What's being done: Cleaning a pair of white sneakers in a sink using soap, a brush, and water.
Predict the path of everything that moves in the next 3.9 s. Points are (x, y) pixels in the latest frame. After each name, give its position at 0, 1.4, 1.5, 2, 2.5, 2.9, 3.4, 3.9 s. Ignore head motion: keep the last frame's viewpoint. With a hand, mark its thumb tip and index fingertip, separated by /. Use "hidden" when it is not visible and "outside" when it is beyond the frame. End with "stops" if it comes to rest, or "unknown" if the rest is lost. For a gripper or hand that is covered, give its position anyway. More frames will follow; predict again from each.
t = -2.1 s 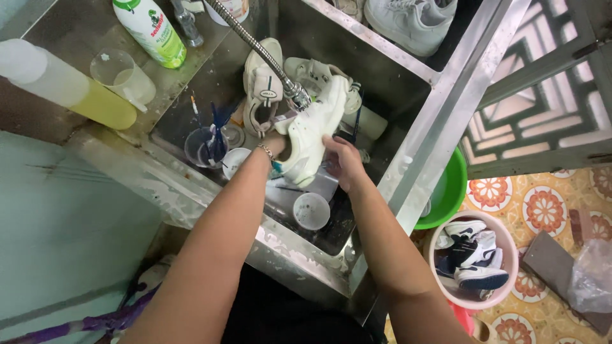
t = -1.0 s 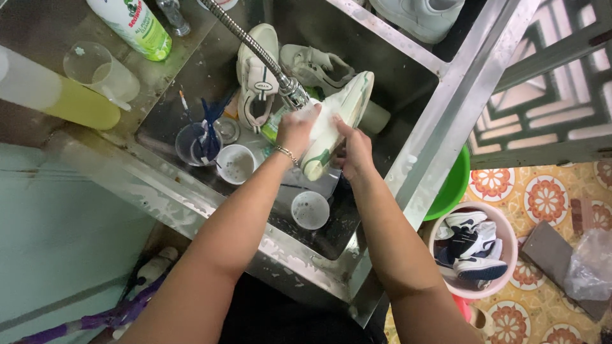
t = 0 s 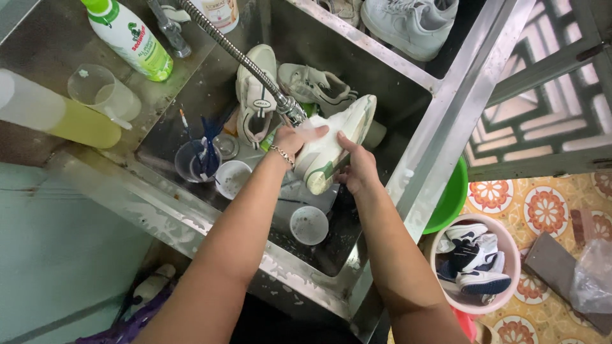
white sneaker with teal heel tab and green sole: (335, 143) (336, 139) (334, 143) (332, 142) (332, 144) (330, 142) (361, 115) (359, 103)
left hand: (336, 135)/(311, 129) (311, 129)/(321, 135) (312, 137)/(322, 133) (325, 127)/(306, 121) (344, 120)/(317, 134) (343, 118)/(321, 126) (336, 128)/(327, 130) (328, 134)/(325, 125)
right hand: (335, 131)/(346, 148) (346, 127)/(341, 146) (342, 129)/(337, 148) (339, 127)/(335, 145) (340, 130)/(336, 148) (344, 125)/(332, 148) (342, 115)/(383, 118) (337, 132)/(396, 109)

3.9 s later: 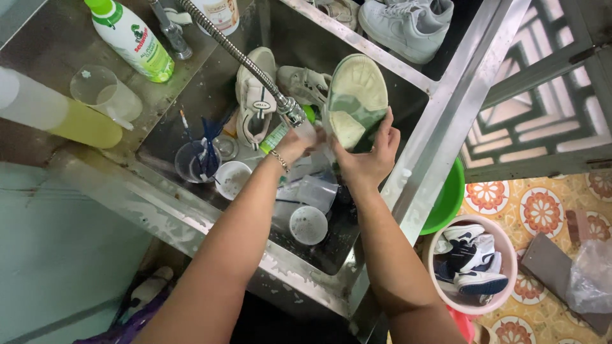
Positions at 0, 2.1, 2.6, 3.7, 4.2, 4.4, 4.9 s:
white sneaker with teal heel tab and green sole: (356, 105) hidden (23, 200) (292, 161) (289, 153) stops

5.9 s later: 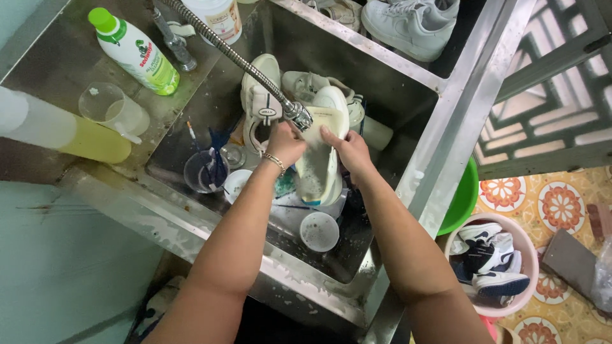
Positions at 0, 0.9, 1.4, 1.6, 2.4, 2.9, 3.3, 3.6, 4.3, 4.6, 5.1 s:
white sneaker with teal heel tab and green sole: (321, 146) (331, 137) (321, 147) (319, 145) (361, 115) (371, 118) (364, 121) (361, 126) (359, 128) (358, 128) (345, 121)
left hand: (303, 137)/(307, 139) (307, 110)/(304, 99) (297, 138)/(297, 87) (295, 143)/(294, 80) (332, 130)/(327, 119) (330, 127)/(326, 132) (320, 126)/(314, 130) (322, 115)/(319, 115) (324, 117)/(320, 112) (326, 116)/(320, 116) (304, 129)/(306, 130)
right hand: (318, 128)/(331, 143) (329, 120)/(343, 136) (317, 127)/(331, 141) (319, 127)/(331, 141) (353, 132)/(388, 115) (379, 109)/(386, 117) (376, 98)/(376, 117) (381, 108)/(375, 123) (381, 106)/(367, 122) (378, 106)/(368, 121) (359, 106)/(353, 119)

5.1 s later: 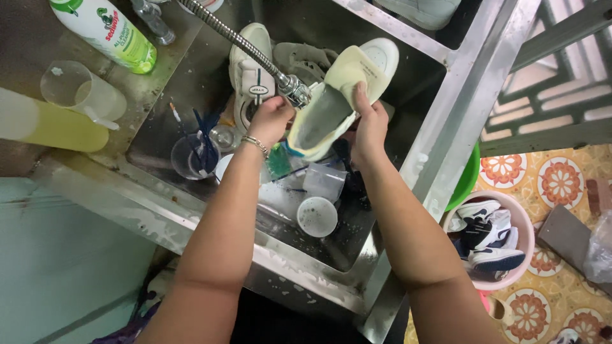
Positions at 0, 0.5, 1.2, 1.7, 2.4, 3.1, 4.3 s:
white sneaker with teal heel tab and green sole: (341, 99) (364, 87) (365, 87) (388, 89) (373, 90) (356, 103) (356, 146)
left hand: (298, 108)/(300, 109) (323, 123)/(308, 110) (298, 114)/(299, 121) (328, 114)/(329, 110) (294, 97)/(306, 108) (306, 118)/(288, 96) (343, 115)/(344, 102)
right hand: (357, 82)/(351, 96) (378, 82)/(380, 92) (379, 80)/(382, 88) (374, 101)/(432, 94) (388, 83)/(395, 100) (368, 100)/(374, 107) (354, 153)/(386, 137)

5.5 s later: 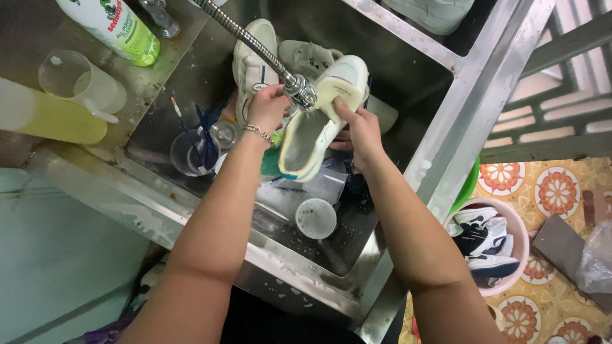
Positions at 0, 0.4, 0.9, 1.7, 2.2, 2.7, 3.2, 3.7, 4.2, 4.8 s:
white sneaker with teal heel tab and green sole: (322, 118) (312, 119) (297, 112) (285, 98) (288, 103) (284, 105) (304, 128) (300, 161) (297, 157) (314, 134)
left hand: (290, 102)/(293, 91) (305, 100)/(307, 93) (289, 124)/(266, 80) (282, 115)/(251, 64) (279, 116)/(248, 75) (276, 110)/(250, 70) (283, 127)/(278, 95) (288, 160)/(288, 119) (287, 154)/(281, 114) (289, 138)/(298, 108)
right hand: (335, 99)/(335, 112) (322, 91)/(323, 108) (318, 102)/(311, 112) (295, 138)/(302, 114) (317, 105)/(319, 111) (313, 116)/(313, 113) (319, 97)/(317, 90) (293, 124)/(304, 124) (284, 107)/(302, 123) (318, 98)/(337, 96)

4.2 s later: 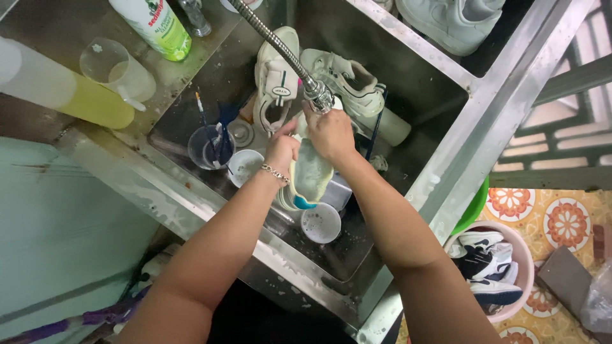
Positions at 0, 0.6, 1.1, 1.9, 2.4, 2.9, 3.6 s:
white sneaker with teal heel tab and green sole: (308, 161) (327, 140) (343, 122) (364, 118) (368, 115) (372, 119) (360, 140)
left hand: (299, 157)/(297, 119) (302, 142)/(314, 114) (312, 112)/(315, 111) (324, 124)/(304, 107) (324, 133)/(306, 111) (311, 120)/(306, 124) (330, 128)/(333, 118)
right hand: (300, 111)/(316, 129) (334, 106)/(352, 106) (359, 91)/(386, 95) (387, 96)/(408, 110) (398, 96)/(416, 111) (401, 101)/(419, 115) (366, 158)/(396, 150)

